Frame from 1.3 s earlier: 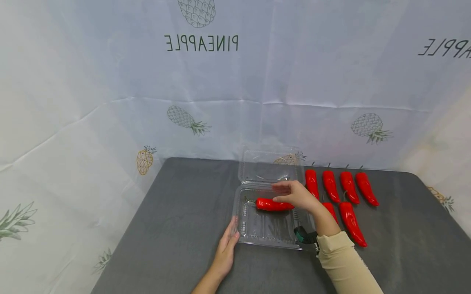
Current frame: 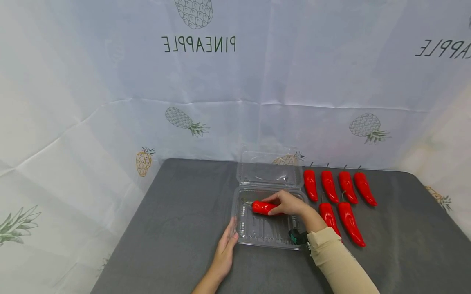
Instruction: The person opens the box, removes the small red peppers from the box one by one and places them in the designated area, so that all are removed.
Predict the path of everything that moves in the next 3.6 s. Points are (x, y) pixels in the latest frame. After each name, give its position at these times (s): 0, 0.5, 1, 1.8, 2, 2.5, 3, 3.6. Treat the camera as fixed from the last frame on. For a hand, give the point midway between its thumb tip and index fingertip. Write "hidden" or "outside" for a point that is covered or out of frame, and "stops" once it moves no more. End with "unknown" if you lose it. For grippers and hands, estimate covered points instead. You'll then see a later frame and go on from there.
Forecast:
red chili pepper: (268, 208) (267, 209) (270, 206) (302, 200) (310, 202) (339, 204) (360, 211) hidden
right hand: (266, 210) (264, 207) (269, 204) (303, 196) (313, 198) (345, 201) (370, 207) unknown

